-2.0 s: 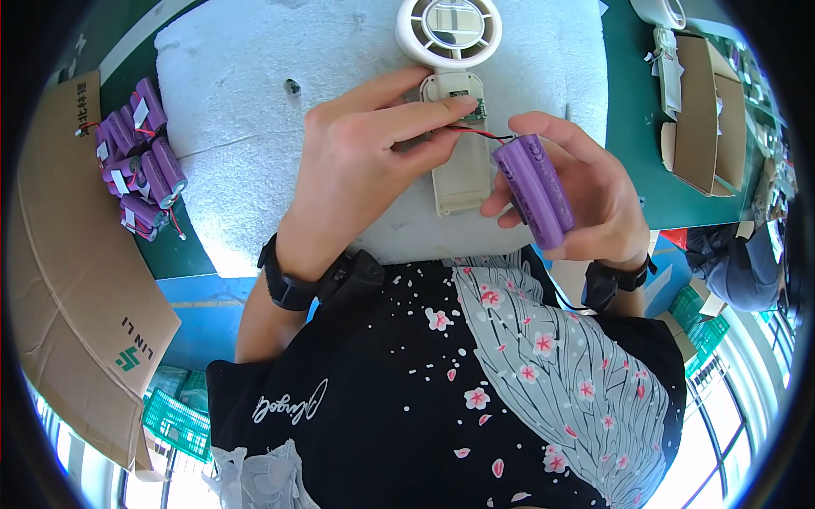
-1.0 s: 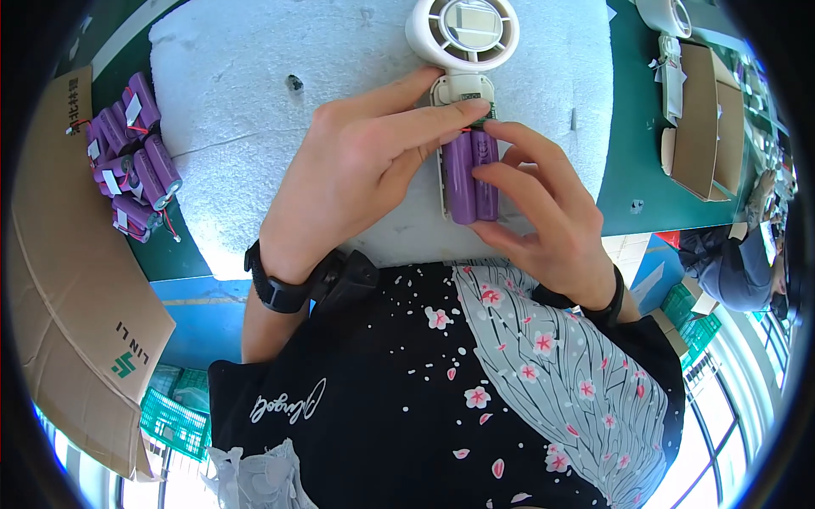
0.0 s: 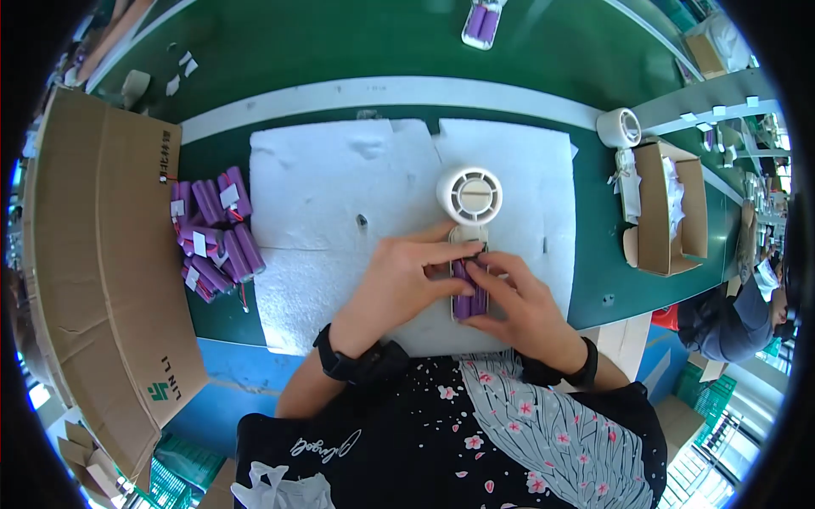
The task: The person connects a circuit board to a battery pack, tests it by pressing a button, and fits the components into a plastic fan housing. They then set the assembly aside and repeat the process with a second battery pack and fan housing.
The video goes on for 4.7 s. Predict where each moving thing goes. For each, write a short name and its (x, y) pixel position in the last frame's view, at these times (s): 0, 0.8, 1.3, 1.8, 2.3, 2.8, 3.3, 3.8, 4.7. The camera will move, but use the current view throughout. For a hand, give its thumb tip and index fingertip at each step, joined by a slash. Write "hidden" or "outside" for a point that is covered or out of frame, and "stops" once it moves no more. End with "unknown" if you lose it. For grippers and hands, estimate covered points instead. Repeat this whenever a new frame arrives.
white handheld fan housing: (470, 235) (587, 39) (587, 39) (587, 39) (587, 39) hidden hidden hidden hidden
purple battery pack: (470, 288) (586, 54) (586, 54) (586, 54) (586, 54) hidden hidden hidden hidden
white handheld fan housing: (624, 159) (624, 159) (620, 156) (619, 148) (494, 194) (472, 229) stops
purple battery pack: (234, 193) (234, 193) (234, 185) (271, 241) (393, 257) (511, 312) (511, 293) (519, 292) (500, 271)
small green circuit board: hidden hidden hidden hidden (468, 228) (456, 236) (445, 244) stops
left hand: (461, 291)/(475, 245) (352, 218)/(333, 174) (219, 200)/(214, 191) (230, 230)/(231, 211) (379, 236)/(386, 220) (488, 292)/(502, 274) (446, 259)/(459, 234) (447, 260)/(451, 231) (446, 262)/(451, 238)
right hand: (473, 323)/(468, 270) (587, 168)/(607, 132) (619, 201)/(637, 179) (620, 181)/(624, 177) (492, 259)/(490, 252) (473, 290)/(490, 252) (487, 283)/(504, 277) (510, 280)/(517, 276) (474, 259)/(489, 257)

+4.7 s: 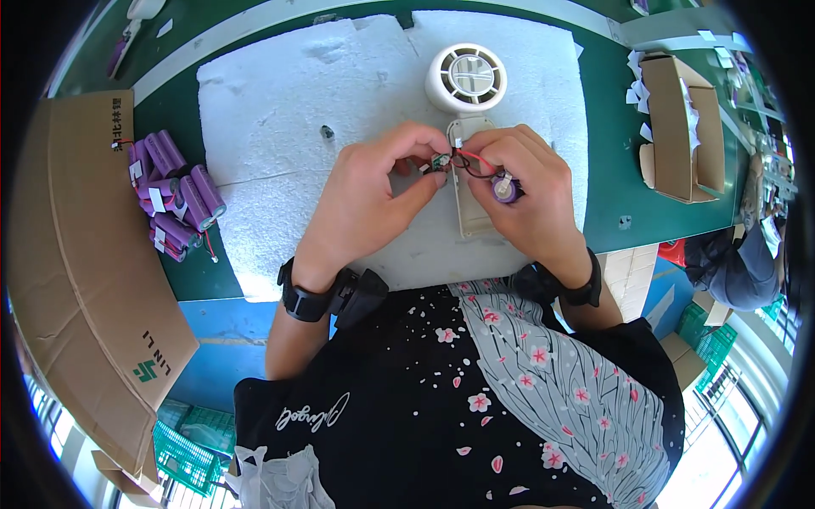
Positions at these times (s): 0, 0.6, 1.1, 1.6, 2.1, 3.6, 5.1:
purple battery pack: (506, 188) (499, 193) (498, 195) (527, 193) (519, 189) (505, 182) (513, 188)
small green circuit board: (439, 162) (431, 148) (437, 162) (423, 170) (425, 166) hidden hidden
left hand: (438, 179)/(442, 150) (422, 178)/(446, 158) (433, 180)/(451, 162) (436, 193)/(442, 170) (439, 184)/(447, 165) (439, 174)/(440, 162) (443, 174)/(442, 160)
right hand: (472, 174)/(491, 170) (470, 179)/(481, 174) (467, 181)/(479, 177) (472, 187)/(482, 168) (466, 189)/(465, 168) (466, 165)/(469, 158) (468, 169)/(469, 154)

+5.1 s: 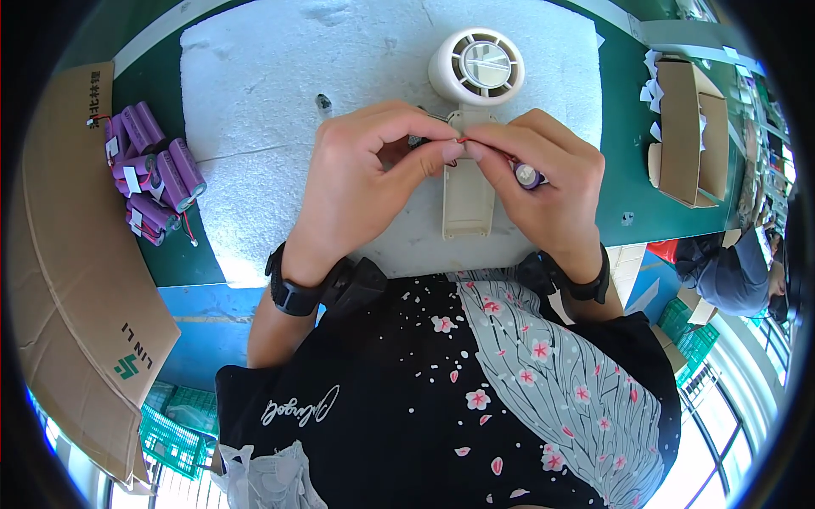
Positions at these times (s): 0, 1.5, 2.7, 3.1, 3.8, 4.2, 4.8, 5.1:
purple battery pack: (528, 174) (513, 191) (521, 165) (520, 166) (515, 165) (528, 163) stops
small green circuit board: hidden (450, 137) (474, 134) stops
left hand: (450, 152)/(450, 138) (430, 162)/(451, 118) (436, 155)/(450, 131) unknown
right hand: (478, 149)/(480, 133) (466, 175)/(463, 160) (471, 156)/(479, 113) (469, 158)/(472, 113) (467, 151)/(468, 112) (481, 141)/(489, 117) (486, 146)/(491, 130) (483, 142)/(491, 126)

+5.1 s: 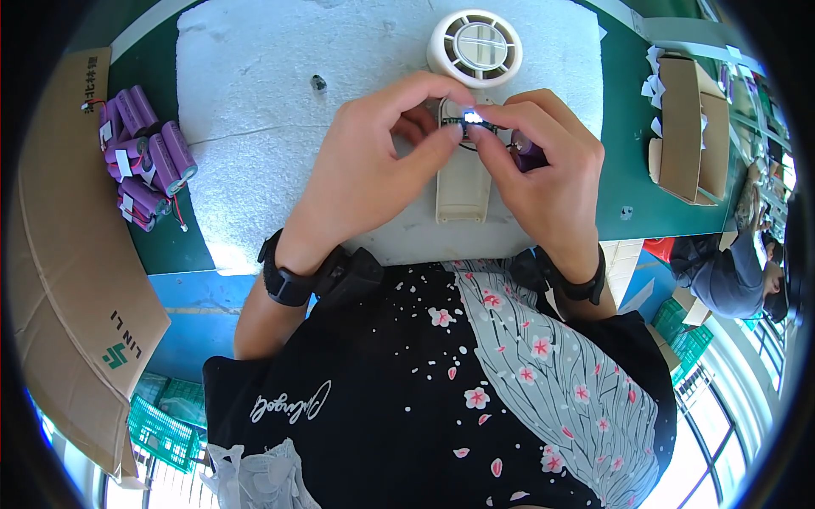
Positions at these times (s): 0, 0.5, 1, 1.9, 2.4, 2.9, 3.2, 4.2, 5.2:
white handheld fan housing: (469, 102) (471, 105) (472, 110) (459, 114) (448, 112) (450, 107) (443, 105) (458, 107) (460, 108)
purple battery pack: (528, 153) (521, 189) (528, 158) (513, 155) (517, 157) (527, 153) (507, 191) (473, 200) (459, 182)
small green circuit board: (471, 123) (476, 133) (469, 134) (457, 131) (448, 131) (458, 130) (454, 127) (477, 127) hidden
left hand: (450, 146)/(467, 104) (444, 138)/(478, 117) (448, 148)/(481, 120) (431, 149)/(460, 120) (419, 149)/(441, 119) (426, 144)/(455, 115) (423, 145)/(455, 112) (445, 150)/(474, 116) (445, 180)/(477, 120)
right hand: (482, 128)/(491, 112) (489, 202)/(493, 130) (552, 161)/(555, 136) (521, 179)/(531, 175) (543, 163)/(549, 152) (558, 160)/(580, 113) (498, 210)/(481, 149) (479, 239)/(469, 159) (457, 219)/(468, 163)

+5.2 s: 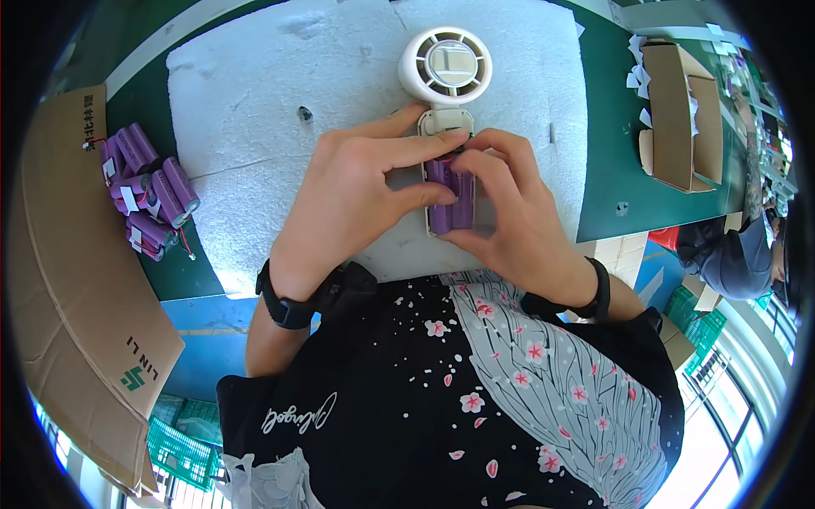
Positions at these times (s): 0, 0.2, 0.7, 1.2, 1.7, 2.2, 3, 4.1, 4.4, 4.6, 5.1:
white handheld fan housing: (446, 121) (445, 123) (462, 113) hidden hidden hidden hidden hidden hidden hidden hidden
purple battery pack: (450, 195) (449, 193) (458, 178) outside stops
purple battery pack: (132, 195) (132, 195) (132, 195) (132, 195) (145, 210) outside (443, 7) (472, 17) stops
left hand: (434, 196)/(458, 135) (435, 193)/(455, 133) (442, 180)/(460, 118) (219, 203)/(172, 182) (144, 234)/(132, 218) (481, 18)/(482, 13) (443, 19)/outside (458, 20)/outside stops
right hand: (450, 232)/(454, 178) (454, 230)/(451, 162) (461, 210)/(456, 143) (467, 187)/(456, 139) (439, 208)/(434, 186) outside/(469, 19) (455, 24)/(441, 37) (472, 37)/(463, 53) stops

